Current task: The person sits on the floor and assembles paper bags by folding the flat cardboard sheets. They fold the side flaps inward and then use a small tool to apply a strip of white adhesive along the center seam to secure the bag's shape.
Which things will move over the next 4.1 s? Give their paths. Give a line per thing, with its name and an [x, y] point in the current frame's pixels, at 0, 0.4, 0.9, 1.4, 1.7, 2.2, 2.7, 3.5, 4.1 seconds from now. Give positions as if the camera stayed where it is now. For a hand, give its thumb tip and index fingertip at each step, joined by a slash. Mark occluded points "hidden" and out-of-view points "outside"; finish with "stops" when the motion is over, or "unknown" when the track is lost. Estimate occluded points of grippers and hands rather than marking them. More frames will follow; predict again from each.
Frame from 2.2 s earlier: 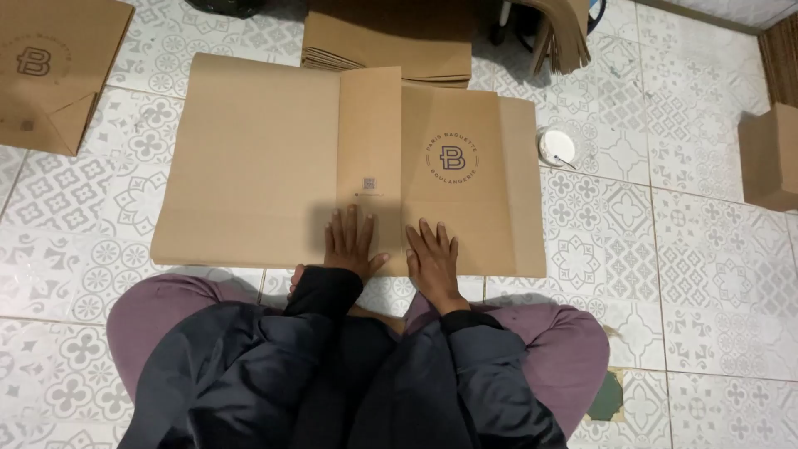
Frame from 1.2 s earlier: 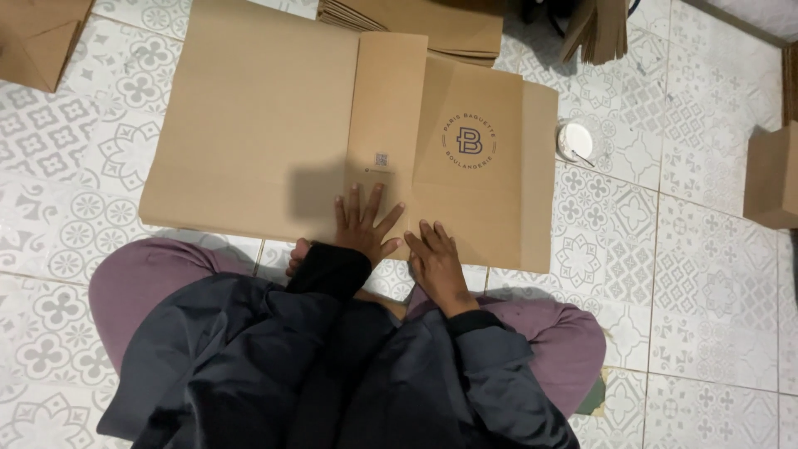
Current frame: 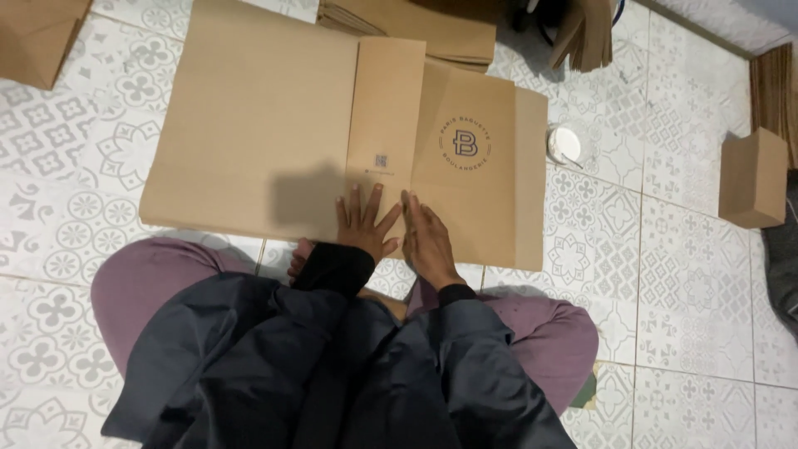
right hand: [411, 232]/[412, 193] [418, 264]/[413, 219] [411, 233]/[415, 202] [422, 250]/[436, 214] [409, 260]/[407, 213] [423, 248]/[429, 206] [428, 269]/[433, 225] [398, 257]/[413, 214] [397, 247]/[412, 205]

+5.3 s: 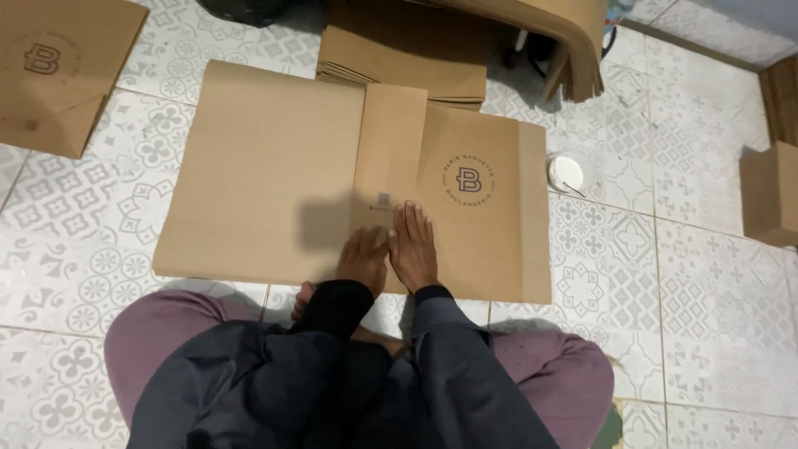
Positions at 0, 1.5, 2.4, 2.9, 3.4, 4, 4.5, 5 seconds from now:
left hand: [384, 263]/[389, 244] [389, 135]/[378, 109] [388, 121]/[382, 99] [399, 123]/[396, 101] [400, 124]/[397, 103] [402, 126]/[401, 105] [404, 132]/[405, 110] [412, 160]/[419, 142]
right hand: [391, 229]/[398, 206] [385, 229]/[396, 201] [398, 120]/[411, 101] [402, 116]/[417, 94] [405, 114]/[414, 98] [406, 118]/[419, 103] [406, 171]/[417, 151] [407, 187]/[416, 165]

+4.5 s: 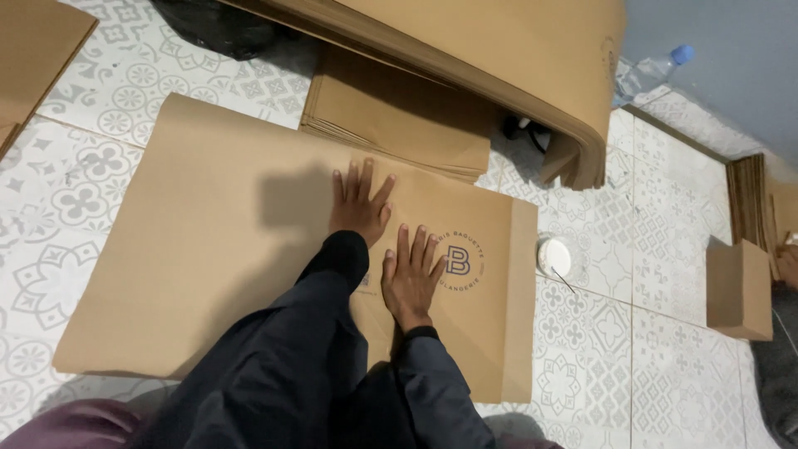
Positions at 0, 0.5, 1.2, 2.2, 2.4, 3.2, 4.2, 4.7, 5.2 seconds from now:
brown paper bag with logo and QR code: [423, 274] [425, 281] [428, 298] [419, 319] [415, 315] [426, 335] [395, 152] [400, 101] [406, 103]
left hand: [391, 205]/[395, 179] [398, 238]/[407, 216] [395, 297]/[406, 269] [389, 379]/[385, 321] [356, 381]/[334, 329] [315, 361]/[315, 327] [286, 185]/[274, 173] [319, 71]/[298, 52] [333, 101]/[312, 65]
right hand: [390, 253]/[404, 228] [389, 272]/[402, 244] [380, 343]/[394, 310] [475, 375]/[480, 371] [480, 376]/[499, 361] [513, 411]/[514, 395] [461, 242]/[476, 227] [465, 154]/[481, 137] [476, 154]/[501, 135]

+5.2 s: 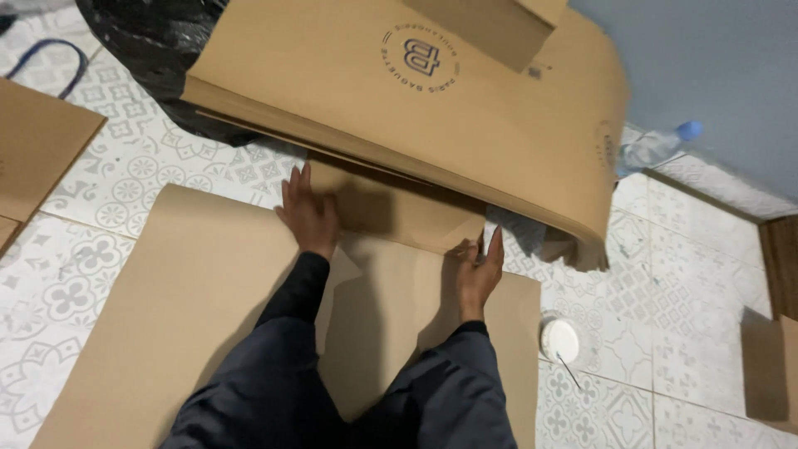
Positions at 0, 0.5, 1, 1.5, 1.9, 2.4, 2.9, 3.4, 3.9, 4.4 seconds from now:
brown paper bag with logo and QR code: [397, 210] [404, 194] stops
brown paper bag sheet with logo: [332, 355] [332, 355] [332, 355] [324, 352] [325, 352] [328, 365] [330, 331] [324, 315] [307, 311] [306, 312]
left hand: [329, 197]/[308, 165] [333, 400]/[328, 366] outside/[340, 438] outside/[337, 438] outside/[315, 431] outside/[335, 442] [350, 448]/[345, 412] [276, 401]/[268, 377] [241, 411]/[232, 378] [239, 406]/[233, 373]
right hand: [476, 245]/[502, 227] [492, 416]/[506, 402] outside outside outside outside outside [417, 421]/[442, 378] [371, 386]/[399, 351] [367, 386]/[395, 349]

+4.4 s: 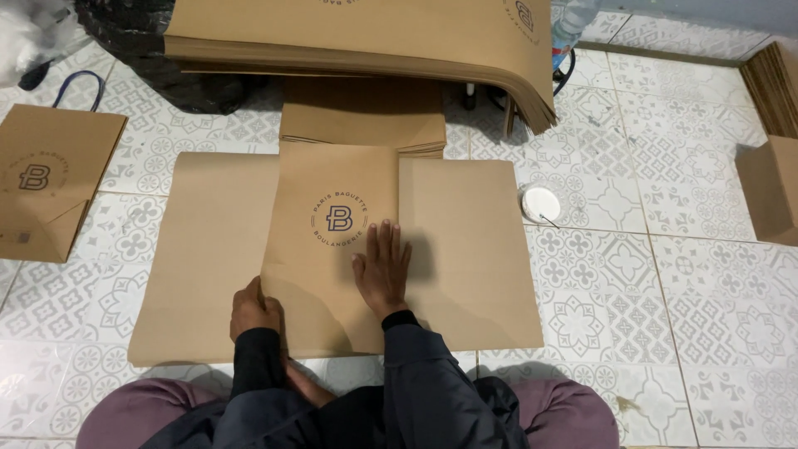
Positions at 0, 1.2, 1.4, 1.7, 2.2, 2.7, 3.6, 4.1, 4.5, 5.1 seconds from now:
brown paper bag sheet with logo: [317, 251] [325, 255] [327, 254] [332, 254] [352, 262] [373, 275] stops
left hand: [266, 301]/[257, 280] [277, 301]/[268, 280] [278, 303]/[269, 281] [278, 302]/[271, 280] [301, 314]/[296, 291] [369, 280]/[359, 242] [366, 278]/[351, 242] [364, 279]/[348, 245] [363, 279]/[348, 247] [371, 282]/[354, 242]
right hand: [355, 257]/[372, 227] [363, 260]/[380, 234] [368, 260]/[381, 237] [368, 295]/[389, 256] [387, 331]/[416, 278] [408, 341]/[434, 293] [396, 212]/[404, 191] [338, 205]/[343, 176] [337, 205]/[343, 179] [389, 195]/[412, 174]

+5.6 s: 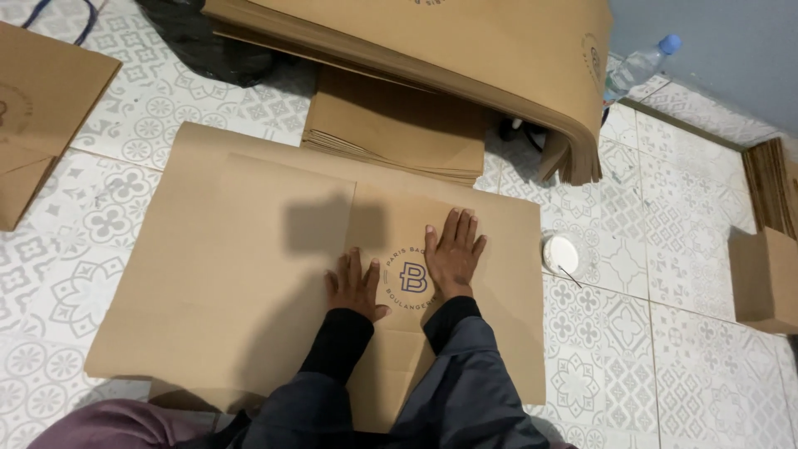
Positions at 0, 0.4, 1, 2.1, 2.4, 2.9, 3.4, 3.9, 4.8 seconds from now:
left hand: [388, 309]/[374, 261] [383, 259]/[373, 226] [385, 247]/[372, 202] [383, 249]/[371, 205] [379, 252]/[371, 207] [378, 250]/[372, 205] [379, 251]/[372, 206] [374, 257]/[359, 211] [359, 328]/[352, 287]
right hand: [429, 228]/[454, 214] [429, 227]/[454, 214] [427, 226]/[453, 212] [442, 237]/[465, 221] [455, 243]/[469, 222] [461, 247]/[473, 233] [460, 303]/[472, 297] [459, 315]/[469, 294] [454, 305]/[466, 284]

